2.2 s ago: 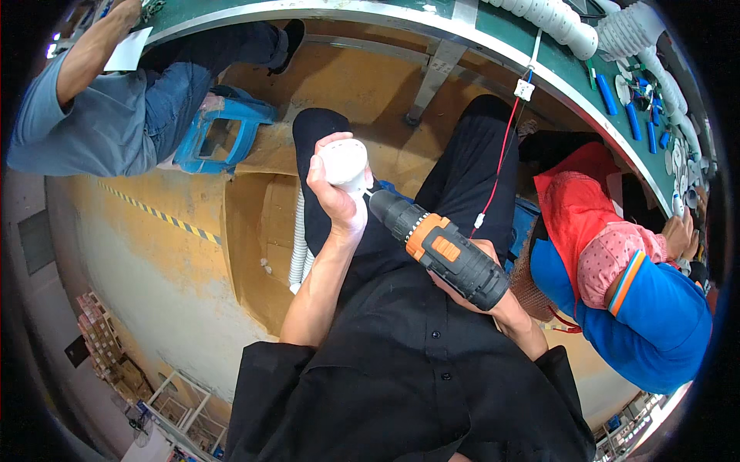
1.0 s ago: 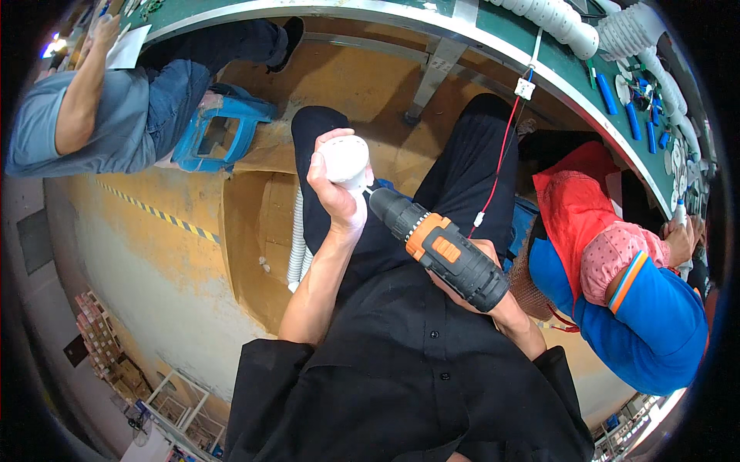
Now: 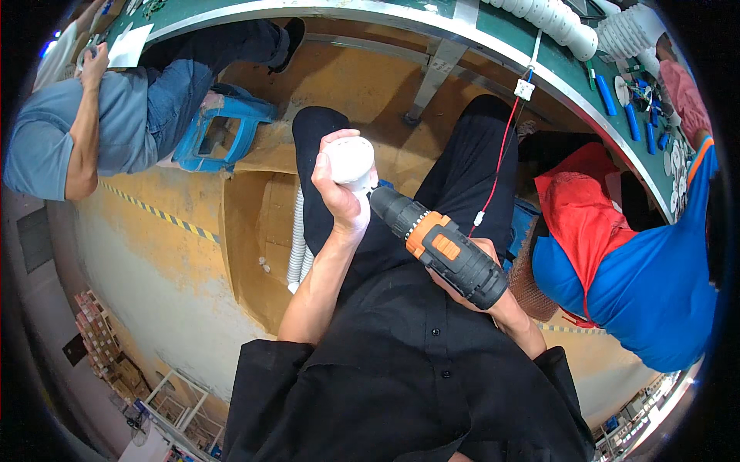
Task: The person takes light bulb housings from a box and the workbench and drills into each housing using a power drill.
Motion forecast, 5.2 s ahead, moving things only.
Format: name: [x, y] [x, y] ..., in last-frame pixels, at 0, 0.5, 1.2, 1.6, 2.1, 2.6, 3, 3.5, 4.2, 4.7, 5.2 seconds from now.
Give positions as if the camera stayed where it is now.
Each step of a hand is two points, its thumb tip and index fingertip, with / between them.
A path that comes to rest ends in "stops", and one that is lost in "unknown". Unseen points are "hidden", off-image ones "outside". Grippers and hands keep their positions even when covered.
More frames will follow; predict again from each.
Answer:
black and orange cordless drill: [439, 244] [440, 244] [427, 250] [425, 251] [437, 247] [437, 247] [437, 248] [433, 244] [422, 243] [429, 235] [427, 233]
white plastic bulb housing: [351, 163] [353, 165] [350, 171] [347, 171] [355, 167] [348, 164] [346, 164] [327, 156] outside outside outside
left hand: [318, 154]/[354, 134] [320, 155]/[359, 135] [314, 159]/[353, 137] [312, 160]/[349, 138] [317, 155]/[356, 136] [311, 153]/[352, 134] [310, 151]/[350, 133] [291, 144]/[332, 123] outside outside outside
right hand: [437, 275]/[440, 257] [437, 276]/[441, 256] [436, 276]/[435, 254] [435, 281]/[431, 249] [431, 271]/[433, 257] [434, 276]/[438, 257] [431, 273]/[435, 260] [435, 273]/[436, 254] [426, 267]/[430, 253] [430, 262]/[436, 246] [431, 261]/[435, 243]

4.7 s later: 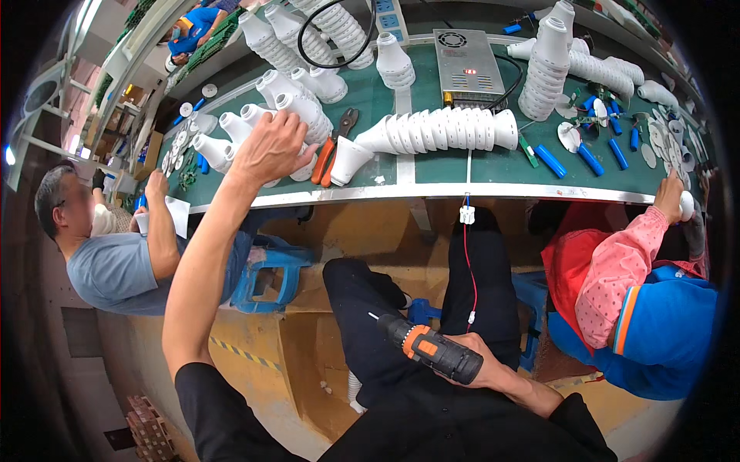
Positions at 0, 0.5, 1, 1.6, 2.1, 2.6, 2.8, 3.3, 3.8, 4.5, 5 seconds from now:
black and orange cordless drill: [431, 348] [428, 347] [436, 348] [448, 350] [451, 347] [451, 346] [450, 346] [448, 347] [449, 348] [445, 350] [432, 357]
white plastic bulb housing: [265, 134] [275, 145] stops
white plastic bulb housing: [349, 159] [353, 154] [311, 221] [360, 303] [366, 305] [367, 299] [367, 302] [367, 301] [367, 302] [365, 305] [357, 311]
left hand: [314, 145]/[294, 134] [361, 163]/[342, 124] [331, 233]/[309, 197] [323, 294]/[360, 278] [334, 289]/[364, 279] [339, 294]/[360, 275] [339, 296]/[363, 277] [332, 298]/[363, 278] [331, 299]/[363, 280] [333, 302]/[361, 283] [326, 308]/[353, 288]
right hand: [437, 367]/[438, 355] [436, 367]/[436, 353] [441, 367]/[443, 356] [452, 372]/[453, 359] [455, 371]/[455, 355] [456, 368]/[456, 354] [454, 368]/[453, 353] [454, 368]/[452, 353] [455, 373]/[455, 355] [452, 375]/[449, 357] [447, 377]/[439, 359]

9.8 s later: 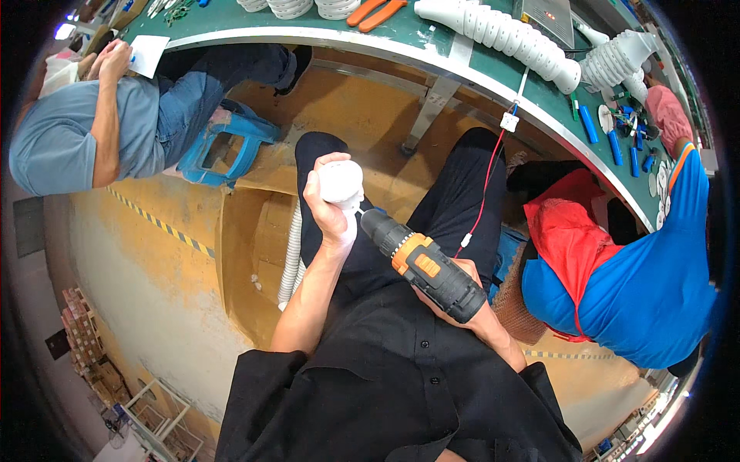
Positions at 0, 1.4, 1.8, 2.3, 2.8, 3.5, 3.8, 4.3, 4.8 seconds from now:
white plastic bulb housing: [342, 186] outside outside outside outside outside hidden hidden hidden
white plastic bulb housing: [431, 7] [431, 7] [431, 7] [433, 19] [401, 22] [324, 165] [326, 193] [330, 191] [332, 191]
left hand: [308, 171]/[345, 158] outside outside [444, 38]/[456, 0] [400, 42]/outside [298, 133]/[346, 132] [301, 170]/[342, 162] stops
right hand: [420, 291]/[419, 268] [414, 283]/[421, 273] [421, 283]/[423, 264] [419, 286]/[420, 264] [418, 287]/[418, 266] [410, 285]/[414, 275] [416, 300]/[418, 279] [412, 294]/[416, 283] [418, 296]/[420, 276]

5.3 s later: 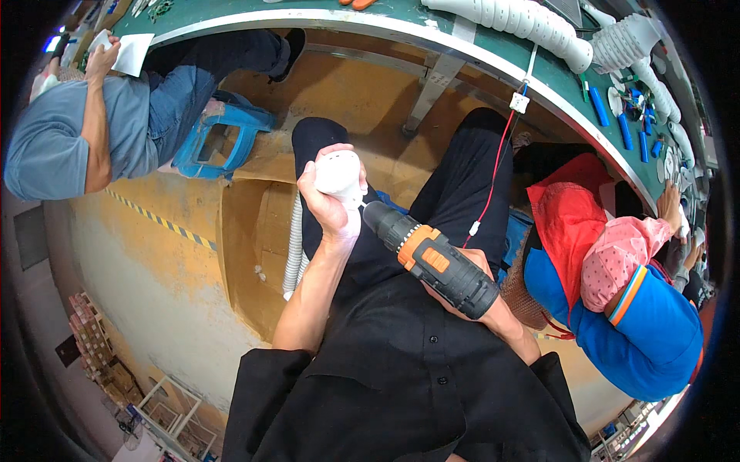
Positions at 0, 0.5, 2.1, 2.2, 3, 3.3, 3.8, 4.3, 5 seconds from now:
black and orange cordless drill: [431, 258] [433, 256] [446, 249] [445, 249] [443, 248] [441, 247] [435, 247] [432, 251] [435, 253]
white plastic bulb housing: [340, 177] hidden [357, 167] [357, 168] [360, 170] [365, 172] [359, 171] [349, 171] [342, 170]
right hand: [430, 285]/[432, 268] [435, 289]/[436, 266] [447, 283]/[444, 256] [447, 283]/[443, 256] [445, 281]/[443, 256] [443, 279]/[441, 257] [433, 273]/[435, 261] [431, 276]/[433, 259] [433, 277]/[435, 265]

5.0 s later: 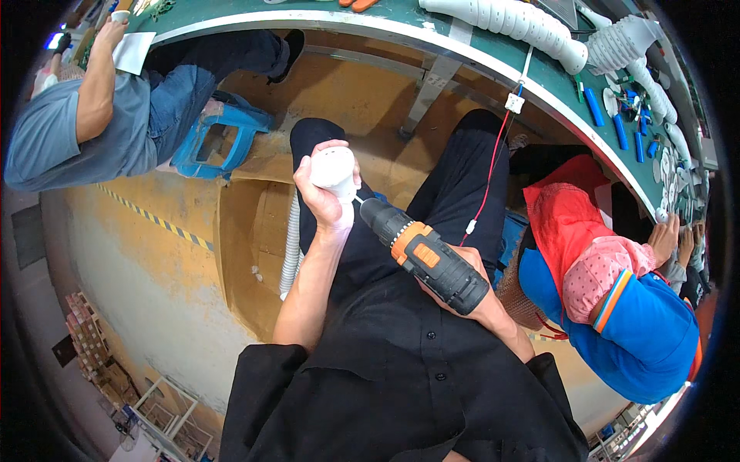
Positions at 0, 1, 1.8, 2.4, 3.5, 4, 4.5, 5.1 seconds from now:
black and orange cordless drill: [424, 254] [412, 247] [407, 248] [411, 246] [402, 249] [410, 253] [428, 255] [424, 258]
white plastic bulb housing: [334, 172] hidden outside outside outside outside hidden hidden
white plastic bulb housing: [436, 3] [436, 3] [436, 3] [436, 3] [441, 4] [377, 5] [324, 165] [325, 183]
right hand: [422, 278]/[424, 266] [414, 272]/[418, 261] [414, 273]/[417, 255] [415, 275]/[423, 260] [412, 279]/[412, 253] [418, 279]/[420, 263] [426, 284]/[427, 265] [424, 287]/[426, 266]

